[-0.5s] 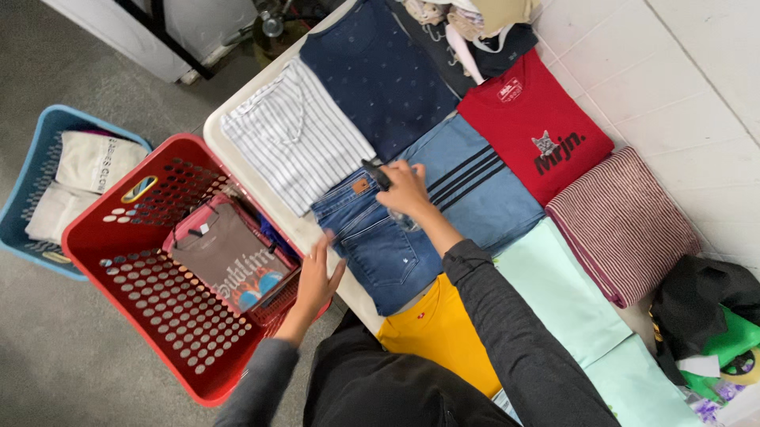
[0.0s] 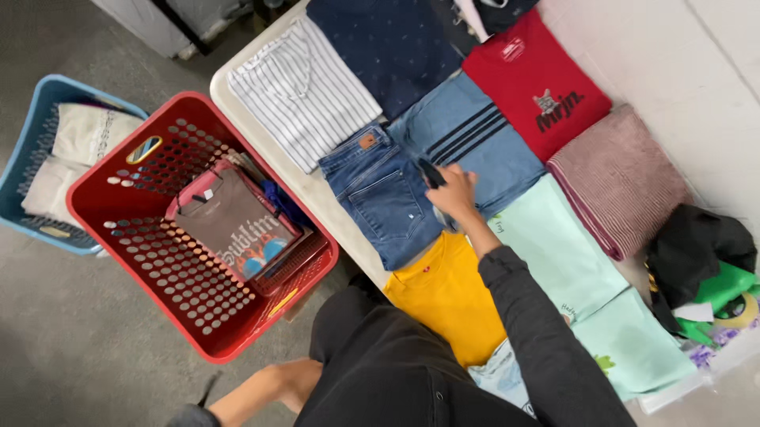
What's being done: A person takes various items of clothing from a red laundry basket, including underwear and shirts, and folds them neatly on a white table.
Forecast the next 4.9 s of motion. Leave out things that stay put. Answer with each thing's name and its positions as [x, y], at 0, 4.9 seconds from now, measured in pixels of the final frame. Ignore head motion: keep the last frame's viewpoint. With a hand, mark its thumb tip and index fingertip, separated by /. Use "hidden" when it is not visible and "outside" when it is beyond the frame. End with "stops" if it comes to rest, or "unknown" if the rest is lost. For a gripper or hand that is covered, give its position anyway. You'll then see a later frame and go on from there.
clear spray bottle with black trigger: [441, 196] [558, 237]
right hand: [432, 198]/[429, 191] [562, 223]/[565, 219]

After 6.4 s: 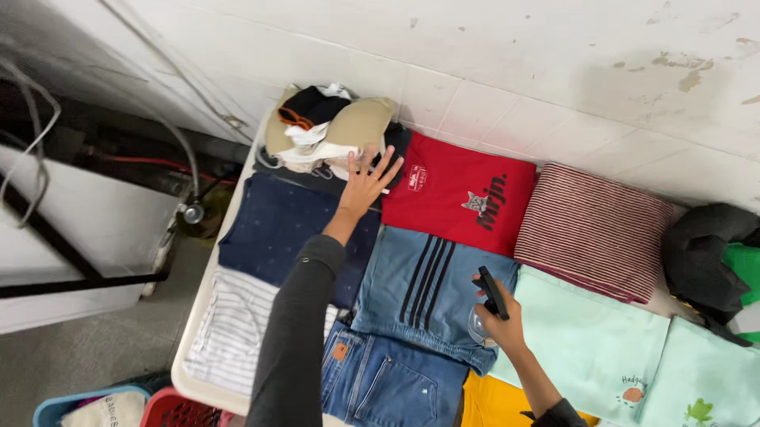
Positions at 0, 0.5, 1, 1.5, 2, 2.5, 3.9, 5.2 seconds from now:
clear spray bottle with black trigger: [487, 312] [474, 284] [427, 218] [417, 285] [408, 289] [371, 256] [561, 364] outside
stack of white and grey socks: [305, 135] [305, 135] [293, 116] [304, 130] [304, 130] [308, 103] [310, 139] [310, 139]
black socks with orange trim: [311, 107] [311, 107] [297, 94] [309, 104] [309, 104] [312, 84] [315, 113] [315, 113]
beige padded bra: [338, 125] [335, 120] [324, 106] [337, 126] [337, 126] [333, 119] [340, 126] [340, 126]
left hand: [377, 174]/[406, 163] [388, 159]/[396, 153] [378, 145]/[390, 138] [377, 182]/[401, 168] [272, 140]/[292, 161] [299, 113]/[300, 139] [407, 330]/[390, 304] outside/[551, 411]
right hand: [481, 312]/[478, 287] [458, 283]/[461, 251] [417, 216]/[419, 204] [403, 275]/[399, 264] [396, 283]/[389, 265] [356, 245]/[356, 230] [557, 369]/[581, 343] outside

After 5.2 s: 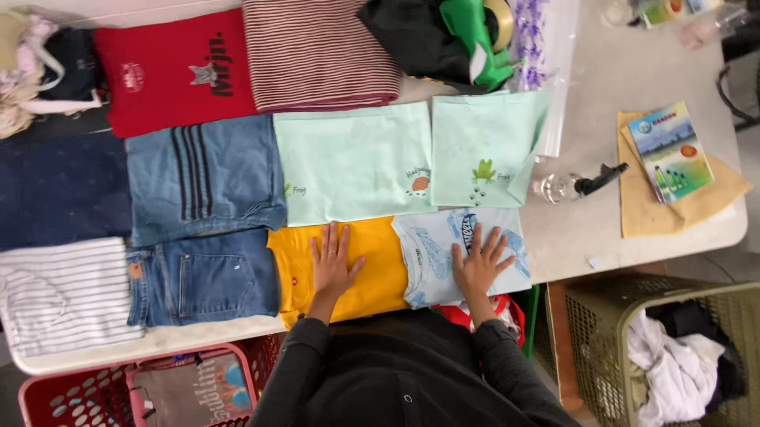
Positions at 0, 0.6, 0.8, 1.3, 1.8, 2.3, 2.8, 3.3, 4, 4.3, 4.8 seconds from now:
stack of white and grey socks: outside outside outside outside outside outside outside outside outside outside [99, 70]
beige padded bra: [9, 42] [9, 42] [9, 42] [9, 42] [11, 59] outside outside stops
left hand: [366, 263]/[348, 231] [155, 238]/[112, 227] [46, 191]/[11, 180] outside outside [8, 93]/outside outside outside outside outside outside/[47, 124]
right hand: [456, 250]/[480, 230] [327, 206]/[329, 180] [179, 186]/[172, 180] [13, 44]/[45, 53] [54, 64]/[71, 68] [55, 67]/[73, 70] outside outside outside outside [111, 91]/[116, 66]

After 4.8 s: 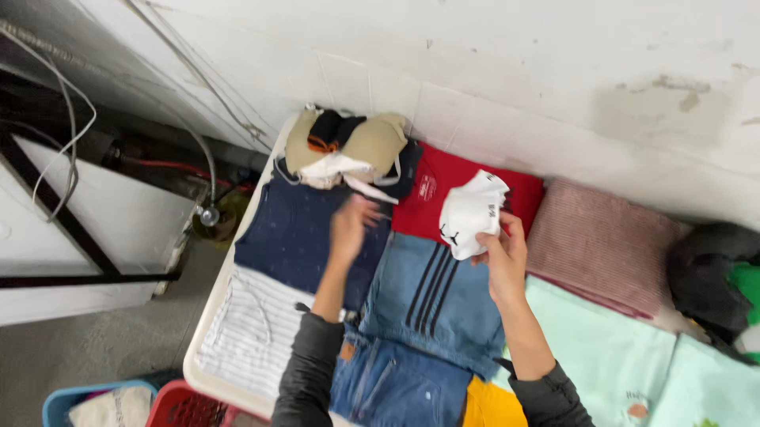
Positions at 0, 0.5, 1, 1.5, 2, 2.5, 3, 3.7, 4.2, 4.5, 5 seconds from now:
stack of white and grey socks: [471, 215] [453, 360] outside outside outside outside outside outside [435, 363] [442, 292] [416, 276]
left hand: [355, 202]/[378, 213] [452, 364]/[448, 340] outside outside outside outside outside/[467, 406] outside [401, 351]/[400, 339] [284, 178]/[300, 196] [304, 137]/[300, 161]
right hand: [480, 240]/[492, 221] [482, 412]/[491, 371] outside outside outside outside outside outside [448, 354]/[458, 332] [448, 290]/[460, 274] [419, 277]/[432, 263]

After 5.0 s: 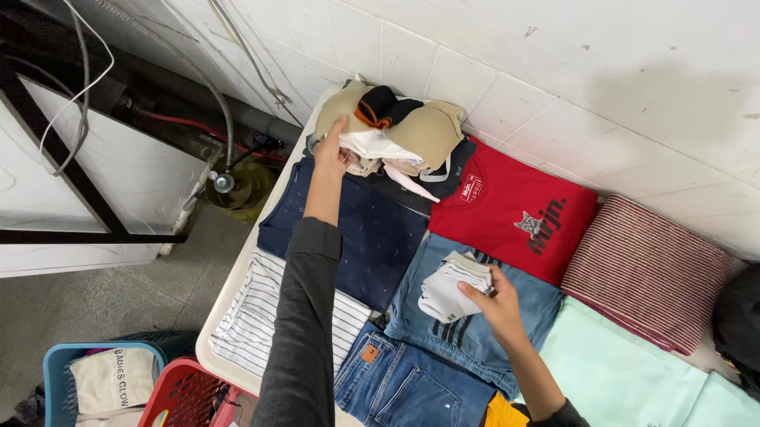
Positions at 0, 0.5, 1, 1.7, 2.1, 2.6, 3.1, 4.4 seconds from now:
stack of white and grey socks: [455, 287] [436, 289] [434, 255] [418, 136] [353, 209] [351, 179] [358, 130] [371, 144]
black socks with orange trim: [384, 108] [384, 108] [390, 102] [439, 74] [363, 149] [362, 136] hidden hidden
beige padded bra: [398, 128] [398, 129] [401, 113] [363, 63] [404, 82] [414, 79] [416, 64] [419, 72]
left hand: [346, 118]/[335, 142] [360, 101]/[340, 133] [358, 110]/[347, 116] [385, 70]/[360, 78] [401, 58]/[392, 58] [384, 66]/[360, 70] [387, 69]/[381, 64] [385, 105]/[369, 93]
right hand: [459, 289]/[473, 275] [437, 294]/[449, 276] [436, 249]/[432, 205] [427, 132]/[438, 119] [360, 195]/[364, 179] [348, 188]/[348, 162] [369, 115]/[389, 107] [428, 83]/[398, 92]

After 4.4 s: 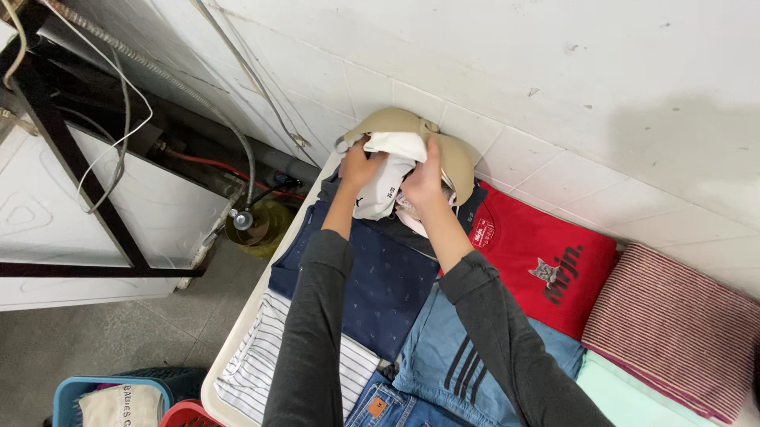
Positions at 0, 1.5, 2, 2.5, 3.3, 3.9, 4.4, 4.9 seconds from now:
stack of white and grey socks: [381, 187] [384, 175] [378, 169] hidden hidden hidden hidden hidden
beige padded bra: [418, 133] [427, 137] [424, 137] [413, 160] [421, 148] [416, 160] [418, 154] [418, 154]
left hand: [394, 151]/[381, 139] [393, 214]/[378, 166] [388, 195]/[397, 163] [387, 210]/[383, 165] [378, 164]/[390, 144] [382, 163]/[397, 146] [454, 360]/[441, 333] outside
right hand: [435, 133]/[407, 139] [452, 152]/[426, 143] [452, 151]/[429, 140] [410, 165]/[389, 164] [457, 192]/[480, 159] [461, 231]/[467, 206] [526, 411]/[542, 393] [541, 425]/[568, 413]

